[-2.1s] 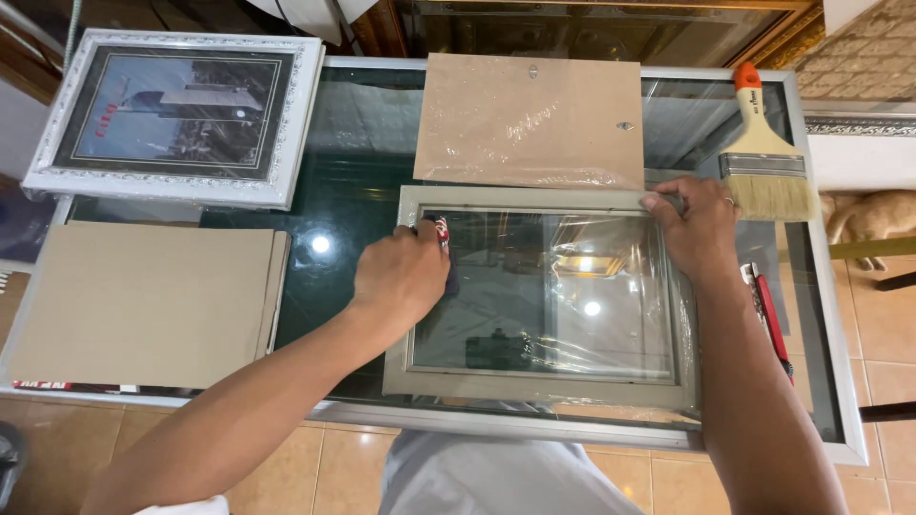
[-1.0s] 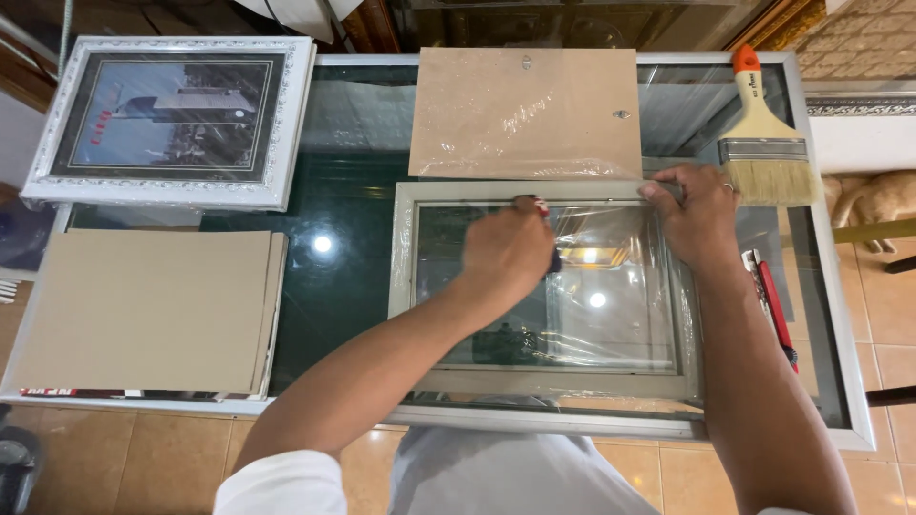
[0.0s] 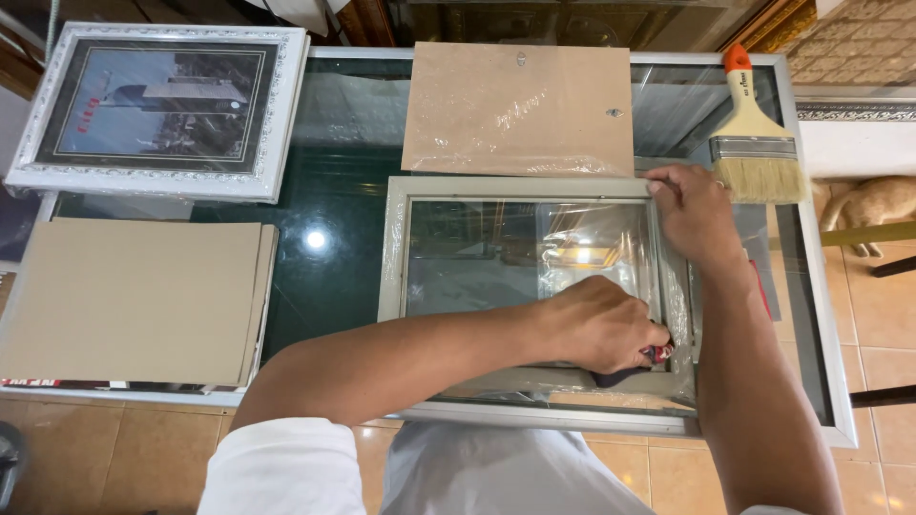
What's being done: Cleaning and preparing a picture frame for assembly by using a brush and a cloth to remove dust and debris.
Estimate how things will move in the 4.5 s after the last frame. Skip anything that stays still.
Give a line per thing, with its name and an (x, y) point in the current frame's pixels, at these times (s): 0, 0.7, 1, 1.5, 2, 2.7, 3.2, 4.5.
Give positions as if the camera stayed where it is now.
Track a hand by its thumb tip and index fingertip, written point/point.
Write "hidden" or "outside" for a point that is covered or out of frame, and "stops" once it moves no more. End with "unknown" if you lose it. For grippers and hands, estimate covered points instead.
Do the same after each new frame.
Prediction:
dark navy cloth with red and white print: (633, 366) (585, 345) (562, 215) (547, 232) (527, 332) (486, 278) (460, 323) (450, 278)
left hand: (642, 348)/(651, 340) (571, 345)/(587, 334) (545, 221)/(562, 203) (533, 243)/(548, 223) (518, 339)/(531, 325) (474, 274)/(491, 269) (441, 322)/(466, 320) (449, 287)/(430, 282)

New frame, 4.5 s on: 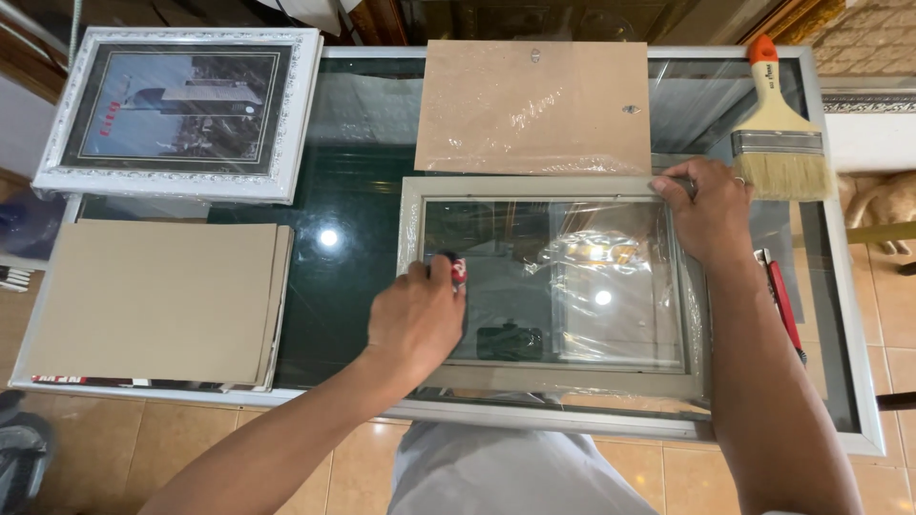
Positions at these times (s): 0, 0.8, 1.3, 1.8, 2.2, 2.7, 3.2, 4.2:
dark navy cloth with red and white print: (455, 276) (478, 260) (677, 237) (448, 243) (620, 221) (649, 192) (615, 229) (686, 225)
left hand: (454, 284)/(436, 279) (478, 268)/(459, 258) (662, 245)/(653, 239) (448, 243)/(423, 233) (625, 220)/(605, 225) (644, 204)/(612, 171) (627, 297)/(614, 196) (414, 170)/(414, 160)
right hand: (659, 187)/(667, 183) (651, 185)/(662, 181) (651, 184)/(661, 180) (653, 183)/(662, 179) (655, 184)/(663, 181) (707, 161)/(697, 133) (653, 222)/(625, 191) (687, 238)/(703, 200)

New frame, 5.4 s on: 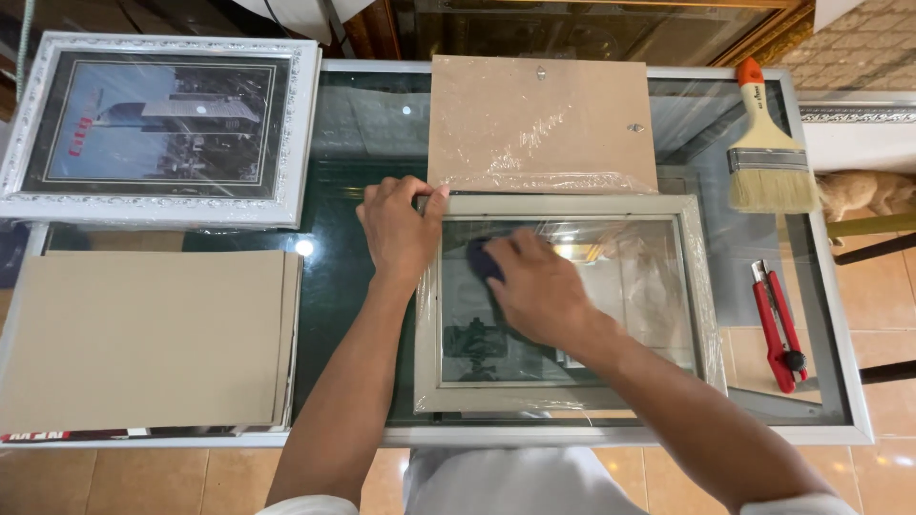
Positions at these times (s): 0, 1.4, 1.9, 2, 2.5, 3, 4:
dark navy cloth with red and white print: (485, 257) (624, 316) (443, 279) (471, 275) (538, 257) (656, 247) (472, 282)
right hand: (493, 281)/(493, 250) (624, 333)/(644, 304) (446, 307)/(456, 276) (474, 297)/(484, 265) (534, 274)/(550, 254) (651, 261)/(676, 243) (488, 300)/(472, 280)

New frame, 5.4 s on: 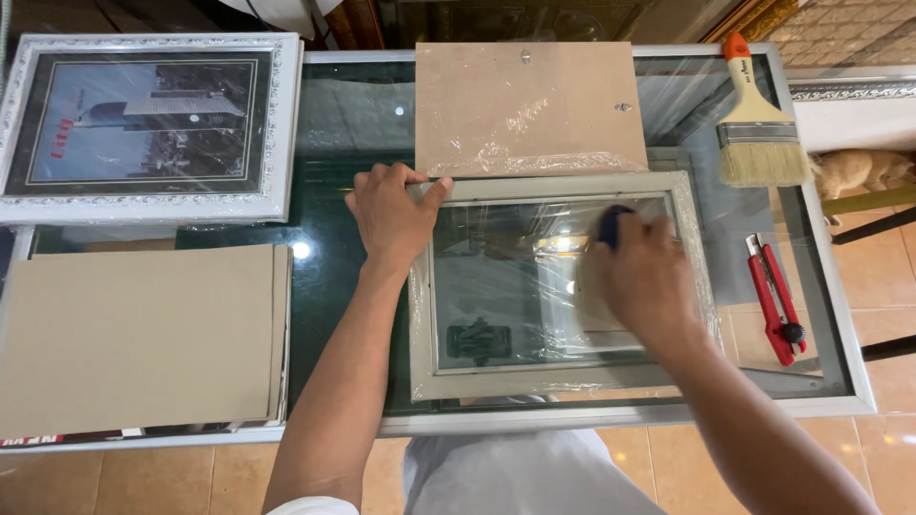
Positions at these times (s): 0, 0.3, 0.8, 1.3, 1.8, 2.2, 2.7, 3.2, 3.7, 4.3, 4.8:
dark navy cloth with red and white print: (615, 229) (454, 244) (591, 229) (620, 239) (445, 242) (658, 240) (479, 260) (624, 235) (517, 238) (451, 234) (471, 311)
right hand: (602, 253)/(626, 234) (461, 270)/(469, 242) (583, 254)/(604, 230) (618, 260)/(633, 231) (452, 270)/(456, 237) (661, 259)/(675, 228) (488, 287)/(493, 250) (621, 260)/(640, 236) (523, 258)/(528, 228) (467, 248)/(446, 225) (489, 330)/(471, 310)

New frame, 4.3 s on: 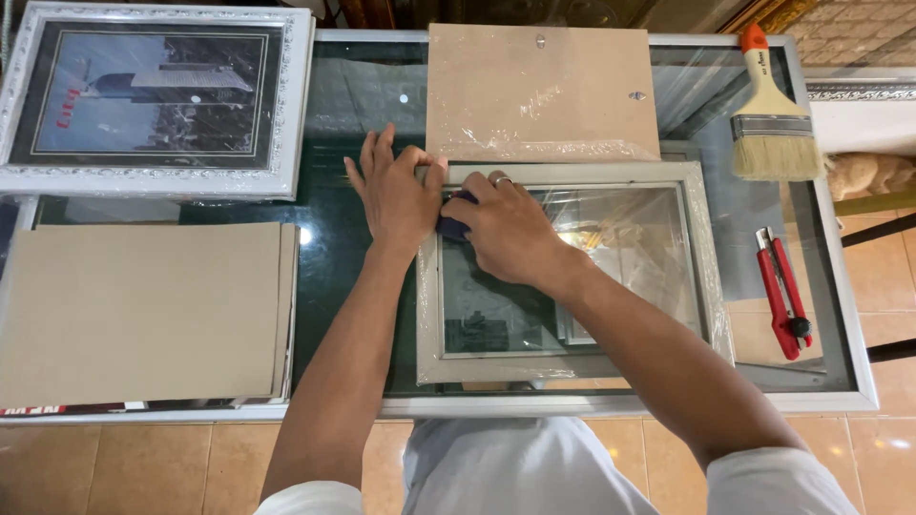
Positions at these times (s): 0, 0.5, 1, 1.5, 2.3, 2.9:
dark navy cloth with red and white print: (457, 219) (475, 296) (569, 220) (494, 225) (478, 248) (618, 251)
right hand: (472, 233)/(452, 210) (493, 316)/(475, 296) (577, 238)/(577, 211) (504, 257)/(503, 218) (483, 283)/(486, 246) (614, 283)/(629, 246)

